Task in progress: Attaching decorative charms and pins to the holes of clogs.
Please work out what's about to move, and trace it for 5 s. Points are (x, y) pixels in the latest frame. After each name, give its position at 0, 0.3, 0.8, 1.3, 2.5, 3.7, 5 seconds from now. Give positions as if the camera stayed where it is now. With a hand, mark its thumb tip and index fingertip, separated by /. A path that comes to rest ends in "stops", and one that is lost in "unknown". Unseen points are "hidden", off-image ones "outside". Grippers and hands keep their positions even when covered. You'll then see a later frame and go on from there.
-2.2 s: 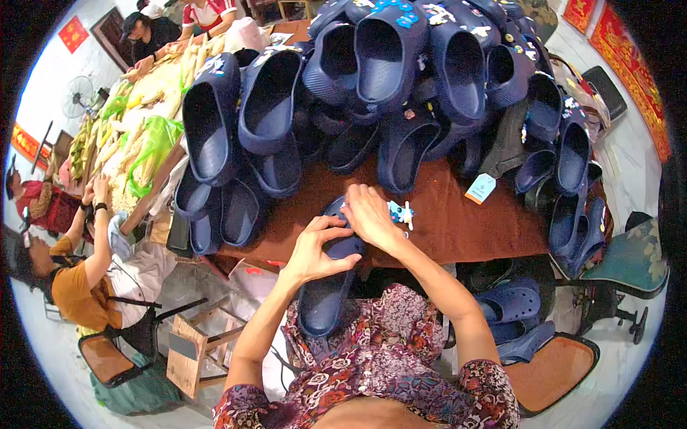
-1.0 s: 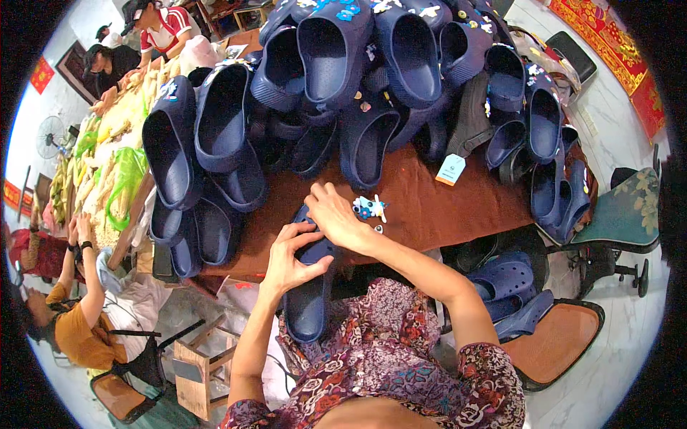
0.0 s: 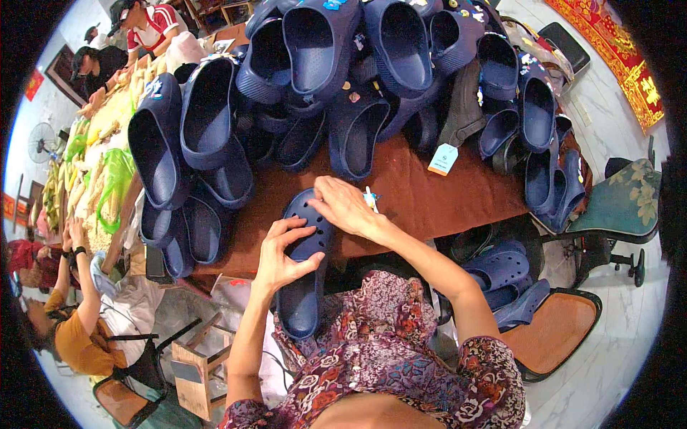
plain navy clog: (304, 268) (304, 266) (306, 261) (307, 261) (306, 277) (311, 267) (523, 304)
left hand: (318, 257)/(311, 229) (318, 255)/(311, 229) (292, 236)/(292, 223) (283, 236)/(277, 225) (336, 206)/(340, 202) (300, 304)/(280, 264) (372, 295)/(377, 277)
right hand: (313, 203)/(322, 194) (341, 205)/(349, 193) (311, 268)/(308, 247) (309, 264)/(304, 244) (309, 271)/(307, 251) (334, 289)/(330, 261) (537, 287)/(539, 278)

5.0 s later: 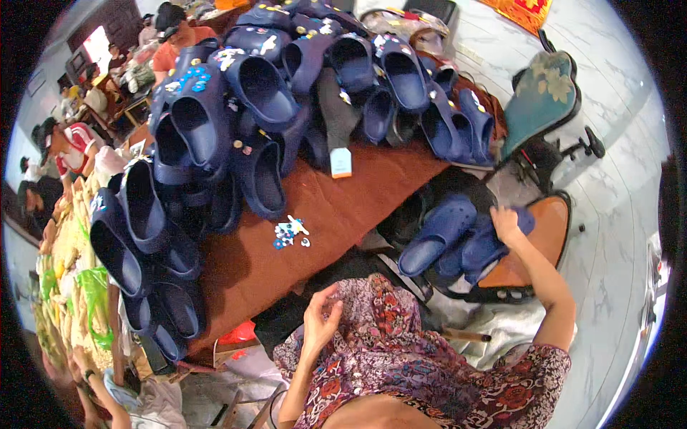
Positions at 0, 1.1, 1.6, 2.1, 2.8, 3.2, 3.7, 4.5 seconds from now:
navy clog with flower charms: (196, 116) (196, 116) (196, 116) (201, 116) (279, 295) (256, 300) (244, 293) (244, 287)
blue flower charm: hidden hidden hidden hidden (307, 323) (288, 309) hidden hidden
blue flower charm: hidden hidden hidden hidden (316, 314) (291, 299) hidden hidden
blue flower charm: hidden hidden hidden hidden (327, 304) (295, 290) (276, 286) (277, 268)
blue flower charm: (199, 86) (199, 86) (199, 86) (199, 86) (312, 292) (277, 276) (265, 270) (241, 258)
blue flower charm: hidden (207, 77) (207, 77) (207, 77) (316, 277) (270, 263) (258, 260) (235, 252)
blue flower charm: hidden (201, 72) (201, 72) (201, 72) (305, 269) (260, 260) (237, 252) (229, 258)
blue flower charm: hidden (193, 73) (193, 73) (193, 73) (293, 277) (256, 271) (235, 261) (231, 268)
white and pink bunny charm: hidden hidden hidden hidden (294, 282) (261, 278) (243, 269) (243, 277)
small round pink and white charm: hidden hidden hidden hidden (280, 288) (254, 287) (240, 278) (243, 288)
left hand: (340, 303)/(337, 287) (300, 281)/(297, 267) (237, 217)/(238, 207) (217, 162)/(231, 160) (239, 323)/(241, 312) (245, 350)/(245, 345) (253, 335)/(240, 340) (261, 285)/(265, 281)
right hand: (499, 221)/(496, 213) (393, 209)/(388, 205) (326, 217)/(323, 211) (328, 218)/(325, 214) (327, 215)/(325, 210) (290, 232)/(285, 226) (268, 276)/(256, 258) (271, 279)/(276, 258)

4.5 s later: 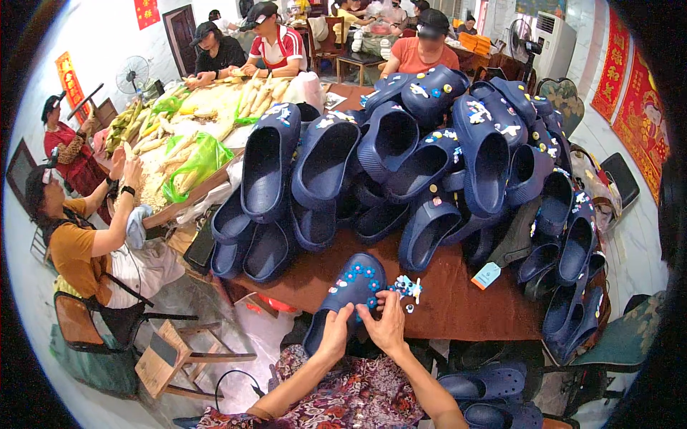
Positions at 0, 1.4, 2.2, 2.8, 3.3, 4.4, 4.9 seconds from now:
blue flower charm: hidden (370, 306) (374, 305) (426, 291) (421, 291) hidden hidden
blue flower charm: hidden hidden hidden (371, 312) (367, 309) (375, 308) (426, 294)
left hand: (350, 302)/(354, 302) (354, 307)/(358, 305) (355, 311)/(359, 309) (354, 305)/(357, 302) (361, 313)/(361, 302) stops
right hand: (360, 305)/(380, 295) (364, 304)/(383, 304) (369, 309)/(376, 311) (430, 293)/(430, 291) (421, 298)/(424, 298) (375, 310)/(378, 312) (425, 298)/(432, 294)

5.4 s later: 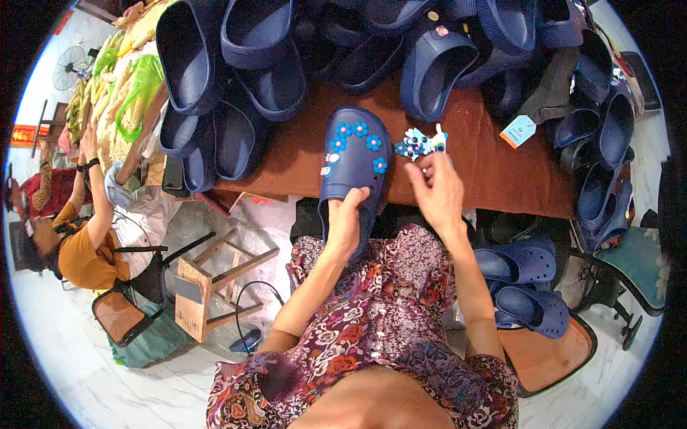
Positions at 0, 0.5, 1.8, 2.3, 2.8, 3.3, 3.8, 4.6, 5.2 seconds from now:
navy clog with flower charms: (354, 172) (353, 172) (358, 177) (364, 188) (370, 189) (369, 191) (366, 192) stops
blue flower charm: (379, 165) (381, 167) (447, 154) stops
blue flower charm: (374, 143) (375, 146) (385, 160) (395, 170) (419, 158) (446, 153) hidden hidden hidden
blue flower charm: (360, 129) (361, 132) (373, 144) (384, 155) (388, 158) (394, 161) (397, 160) (402, 161) (403, 164)
blue flower charm: (343, 130) (344, 132) (357, 142) (368, 152) (371, 155) (378, 156) (382, 153) (389, 154) (388, 153)
blue flower charm: (338, 144) (338, 146) (349, 155) (360, 166) (363, 169) (368, 168) (372, 164) (378, 163) (377, 163)
white and pink bunny charm: (332, 158) (331, 160) (340, 169) (350, 178) (354, 181) (356, 179) (360, 174) stops
small round pink and white charm: (325, 171) (325, 173) (333, 181) (342, 190) (344, 191) (345, 189) (349, 184) (351, 178) (351, 178)
left hand: (362, 186)/(356, 169) (352, 174)/(354, 164) (357, 189)/(363, 171) (367, 202)/(375, 183) (369, 206)/(375, 191) (368, 200)/(369, 188) (373, 207)/(379, 186) (370, 205)/(381, 178) (371, 204)/(382, 175)
right hand: (408, 167)/(425, 166) (375, 169)/(393, 169) (388, 171)/(400, 152) (386, 174)/(403, 152) (426, 161)/(421, 153) (448, 155)/(454, 139) (396, 173)/(401, 146) (395, 167)/(407, 160) (390, 164)/(407, 156)

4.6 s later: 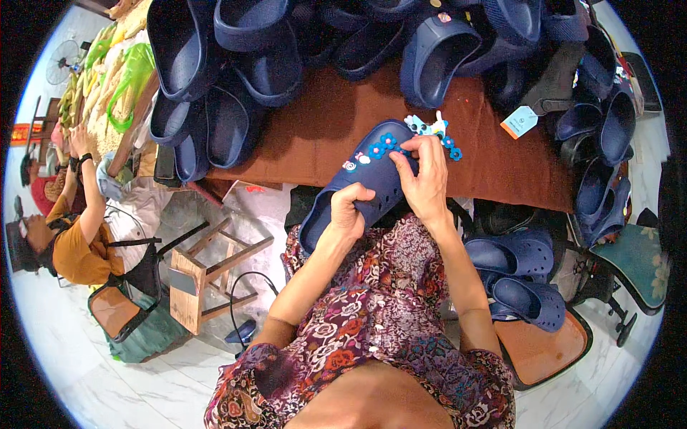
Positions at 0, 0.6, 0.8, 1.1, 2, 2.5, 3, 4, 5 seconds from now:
blue flower charm: (389, 142) (387, 140) (387, 140) (388, 140) (397, 148) (406, 158) (441, 146) hidden hidden
blue flower charm: (377, 150) (376, 151) (376, 151) (376, 150) (384, 159) (392, 163) (386, 154) (386, 159) (392, 162)
white and pink bunny charm: (363, 159) (362, 159) (362, 159) (362, 159) (370, 167) (375, 168) (372, 160) (371, 165) (381, 165)
small round pink and white charm: (349, 166) (349, 166) (349, 166) (349, 167) (356, 174) (361, 171) (356, 165) (356, 169) (365, 168)
left hand: (369, 194)/(380, 166) (369, 193)/(381, 163) (367, 192)/(379, 166) (369, 194)/(379, 165) (375, 208)/(381, 177) (372, 206)/(377, 184) (373, 198)/(373, 187) (372, 189)/(374, 174) (379, 192)/(380, 169)
right hand: (395, 155)/(407, 148) (389, 152)/(407, 143) (388, 152)/(407, 145) (392, 150)/(408, 148) (399, 165)/(406, 136) (400, 171)/(403, 148) (432, 150)/(441, 141) (387, 176)/(395, 148) (391, 170)/(390, 149)

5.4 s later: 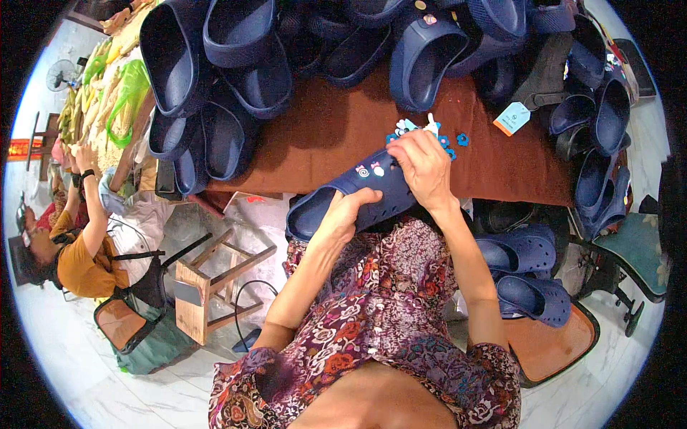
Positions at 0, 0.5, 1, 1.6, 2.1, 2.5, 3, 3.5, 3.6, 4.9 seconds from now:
navy clog with flower charms: (356, 193) (364, 189) (351, 193) (353, 195) (364, 187) (368, 186) (369, 183) (367, 188) (367, 188) (376, 183)
blue flower charm: (394, 157) (448, 152) hidden hidden hidden hidden hidden hidden hidden hidden
white and pink bunny charm: (378, 169) (372, 168) (370, 168) (374, 169) (410, 158) (450, 140) hidden hidden hidden hidden
small round pink and white charm: (362, 172) (357, 170) (356, 173) (361, 169) (356, 169) (358, 170) (354, 171) (359, 175) (359, 175) (463, 144)
left hand: (378, 197)/(379, 176) (372, 182)/(371, 172) (364, 178)/(366, 172) (369, 184)/(369, 173) (369, 183)/(372, 171) (369, 183)/(371, 172) (356, 186)/(367, 175) (360, 191)/(366, 181) (359, 191)/(365, 181) (349, 183)/(370, 173)
right hand: (391, 155)/(390, 147) (456, 142)/(454, 136) (380, 170)/(380, 152) (376, 172)/(378, 167) (411, 152)/(409, 151) (454, 140)/(456, 136) (440, 142)/(442, 133) (360, 182)/(362, 171) (360, 182)/(362, 173) (465, 149)/(470, 136)

